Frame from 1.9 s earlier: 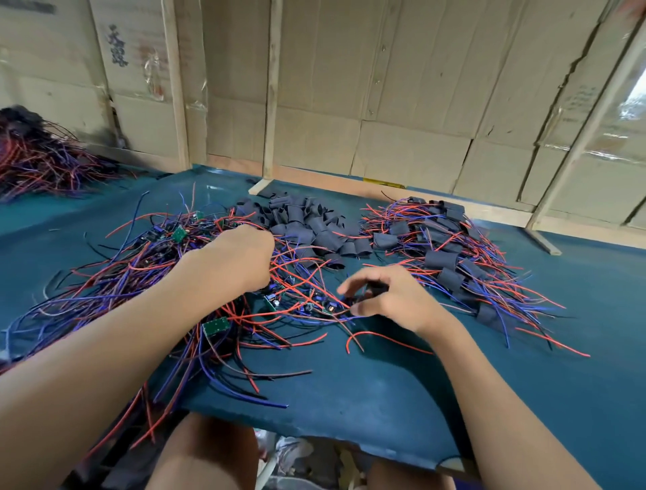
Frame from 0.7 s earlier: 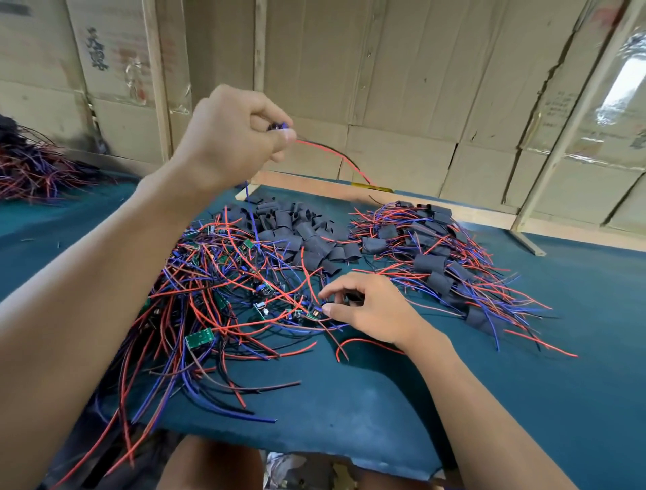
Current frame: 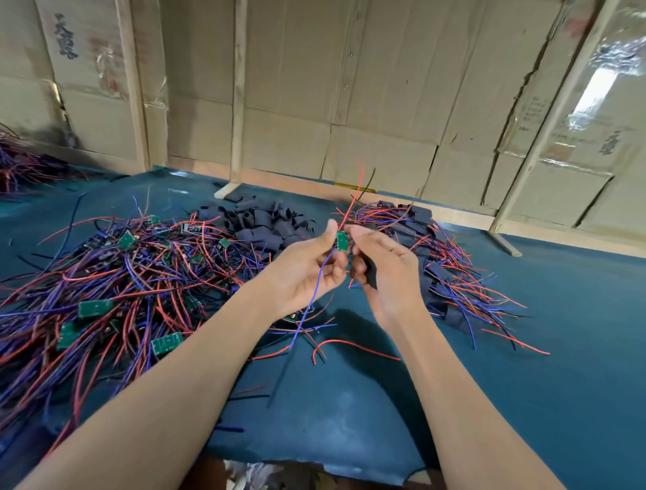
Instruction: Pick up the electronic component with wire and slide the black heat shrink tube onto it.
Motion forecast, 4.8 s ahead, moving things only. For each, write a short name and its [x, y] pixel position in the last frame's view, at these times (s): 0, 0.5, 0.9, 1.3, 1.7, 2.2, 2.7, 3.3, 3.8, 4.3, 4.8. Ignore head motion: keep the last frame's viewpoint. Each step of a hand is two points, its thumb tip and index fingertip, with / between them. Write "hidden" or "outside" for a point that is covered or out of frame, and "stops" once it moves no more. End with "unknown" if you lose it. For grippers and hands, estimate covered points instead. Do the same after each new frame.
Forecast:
small green circuit board with wires: [342, 241] [301, 210] [285, 207] [278, 221] [278, 220] [276, 242] [261, 236] [258, 247] [255, 246] [256, 247] [278, 230]
black heat shrink tube: [369, 271] [370, 290] [357, 287] [350, 284] [350, 289] [365, 276] [359, 271] [353, 253] [359, 263] [359, 272] [359, 259]
left hand: [340, 226]/[348, 240] [302, 210]/[308, 206] [283, 209]/[294, 201] [269, 201]/[304, 205] [271, 200]/[306, 200] [336, 237]/[351, 244] [352, 242]/[355, 244] [342, 250]/[343, 253] [339, 248]/[339, 247] [345, 255]/[343, 255] [327, 233]/[332, 243]
right hand: [355, 237]/[346, 233] [334, 268]/[324, 260] [329, 298]/[310, 270] [324, 242]/[311, 264] [316, 264]/[303, 284] [338, 251]/[339, 263] [321, 267]/[346, 285] [339, 269]/[352, 233] [351, 248]/[345, 242] [348, 258]/[347, 247] [354, 249]/[354, 244]

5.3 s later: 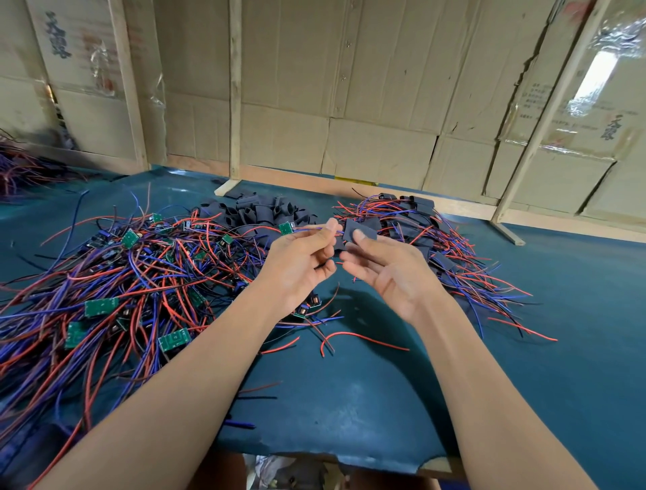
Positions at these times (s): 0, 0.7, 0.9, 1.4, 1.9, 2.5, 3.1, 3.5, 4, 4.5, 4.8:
small green circuit board with wires: [288, 227] [281, 235] [291, 229] [292, 223] [299, 203] [319, 209] [341, 235] [349, 226] [351, 232] [343, 234] [333, 218]
black heat shrink tube: [358, 233] [354, 233] [343, 228] [319, 222] [313, 206] [333, 210] [332, 237] [337, 231] [338, 233] [338, 236] [333, 218]
left hand: [336, 226]/[341, 232] [350, 231]/[352, 230] [328, 213]/[345, 229] [312, 207]/[333, 226] [321, 212]/[326, 210] [342, 219]/[344, 204] [331, 243]/[343, 208] [340, 242]/[347, 210] [343, 245]/[345, 211] [343, 245]/[350, 212] [344, 224]/[340, 202]
right hand: [353, 238]/[350, 238] [367, 221]/[349, 230] [374, 229]/[367, 211] [381, 226]/[378, 202] [354, 261]/[348, 265] [372, 253]/[357, 247] [348, 264]/[338, 226] [358, 228]/[354, 223] [360, 236]/[359, 228] [352, 237]/[348, 227] [370, 239]/[374, 198]

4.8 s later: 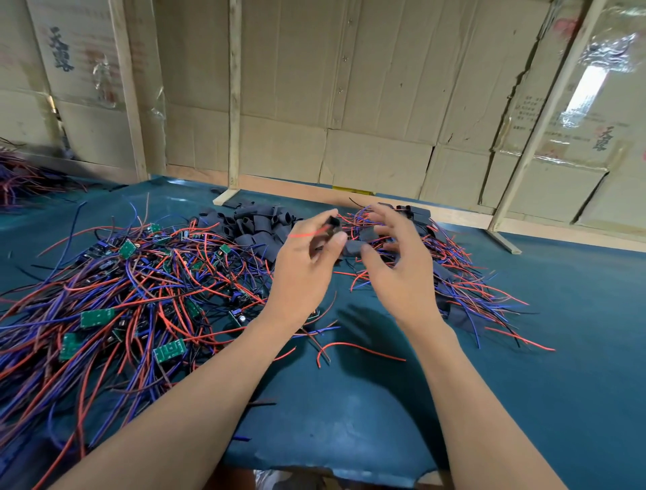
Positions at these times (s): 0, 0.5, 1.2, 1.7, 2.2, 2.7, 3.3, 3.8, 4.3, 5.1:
small green circuit board with wires: hidden [311, 311] [311, 311] [316, 311] [378, 236] [409, 221] [439, 220] [436, 217] [435, 221] [425, 216]
black heat shrink tube: hidden hidden hidden hidden [269, 253] [304, 242] [321, 241] [319, 252] stops
left hand: [340, 234]/[337, 212] [315, 224]/[320, 218] [291, 240]/[294, 244] [284, 254]/[281, 236] [299, 273]/[287, 266] [319, 252]/[309, 220] [336, 215]/[335, 237] [320, 206]/[329, 263] [329, 212]/[328, 269] [331, 213]/[323, 264]
right hand: [366, 249]/[370, 209] [360, 246]/[349, 242] [392, 259]/[381, 228] [319, 310]/[317, 304] [383, 233]/[375, 238] [408, 217]/[393, 223] [440, 217]/[420, 215] [437, 213]/[415, 212] [437, 215]/[417, 216] [428, 211]/[406, 218]

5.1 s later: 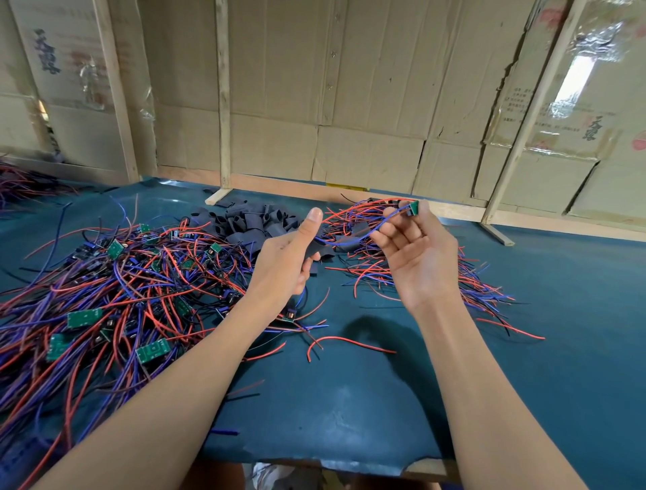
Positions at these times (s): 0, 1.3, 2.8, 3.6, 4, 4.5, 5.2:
small green circuit board with wires: [412, 208] [415, 213] [425, 213] [395, 214] [394, 218] [351, 241] [339, 247]
black heat shrink tube: [312, 248] [310, 253] [315, 257] [329, 253] [334, 254] [330, 248] [327, 246]
left hand: [318, 208]/[312, 259] [312, 210]/[315, 271] [323, 221]/[317, 274] [327, 222]/[341, 261] [342, 259]/[346, 243] [341, 254]/[338, 234] [332, 258]/[329, 233]
right hand: [415, 203]/[392, 210] [416, 206]/[399, 215] [427, 207]/[411, 214] [396, 217]/[390, 214] [395, 223]/[390, 208] [353, 252]/[350, 228] [342, 253]/[338, 247]

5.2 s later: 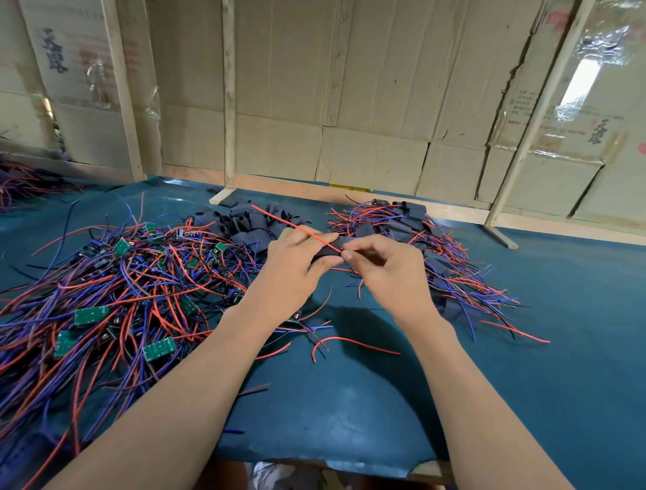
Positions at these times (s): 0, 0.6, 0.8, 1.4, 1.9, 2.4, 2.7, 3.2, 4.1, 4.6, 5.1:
small green circuit board with wires: [344, 248] [328, 252] [353, 246] [398, 248] [436, 249] stops
black heat shrink tube: [332, 247] [321, 255] [337, 248] [420, 245] stops
small green circuit board with wires: hidden hidden hidden hidden [292, 316] [294, 318] [314, 264] [334, 246] [335, 253] stops
black heat shrink tube: hidden hidden hidden [315, 256] [332, 243] [362, 247] [372, 259] [369, 259] [365, 265] [409, 248] [401, 245]
left hand: [338, 258]/[334, 234] [324, 263]/[335, 225] [348, 270]/[332, 211] [313, 277]/[321, 247] [322, 250]/[319, 245] [315, 324]/[298, 307] [318, 272]/[328, 246] [332, 253]/[344, 214] [336, 257]/[342, 249] [338, 250]/[354, 232] [347, 254]/[350, 252]
right hand: [347, 254]/[344, 247] [332, 250]/[336, 245] [369, 239]/[368, 237] [437, 256]/[479, 245] [329, 252]/[334, 240] [359, 247]/[367, 248] [379, 249]/[373, 252] [356, 248]/[353, 226] [348, 239]/[347, 245] [438, 221]/[408, 227] [432, 216]/[397, 221]

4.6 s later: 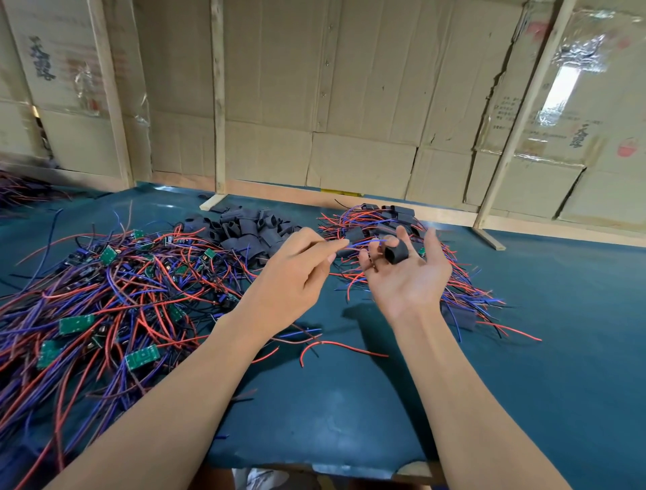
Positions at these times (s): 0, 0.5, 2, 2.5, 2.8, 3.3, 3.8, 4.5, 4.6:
small green circuit board with wires: [323, 259] [324, 263] [328, 266] [323, 261] [325, 264] [338, 260] [345, 246] [385, 216] [386, 216]
black heat shrink tube: [396, 252] [387, 249] [377, 253] [375, 251] [353, 248] [334, 252] [327, 257] [330, 263] [332, 265]
left hand: [325, 255]/[341, 237] [334, 259]/[337, 256] [344, 261]/[340, 264] [338, 254]/[339, 257] [340, 256]/[339, 256] [332, 252]/[336, 238] [338, 264]/[332, 233] [338, 269]/[329, 252] [343, 271]/[335, 250]
right hand: [423, 225]/[394, 231] [417, 220]/[383, 225] [410, 227]/[375, 232] [395, 219]/[368, 228] [367, 217]/[341, 223] [350, 236]/[338, 232] [346, 239]/[346, 248] [391, 216]/[383, 223] [392, 215]/[383, 221]

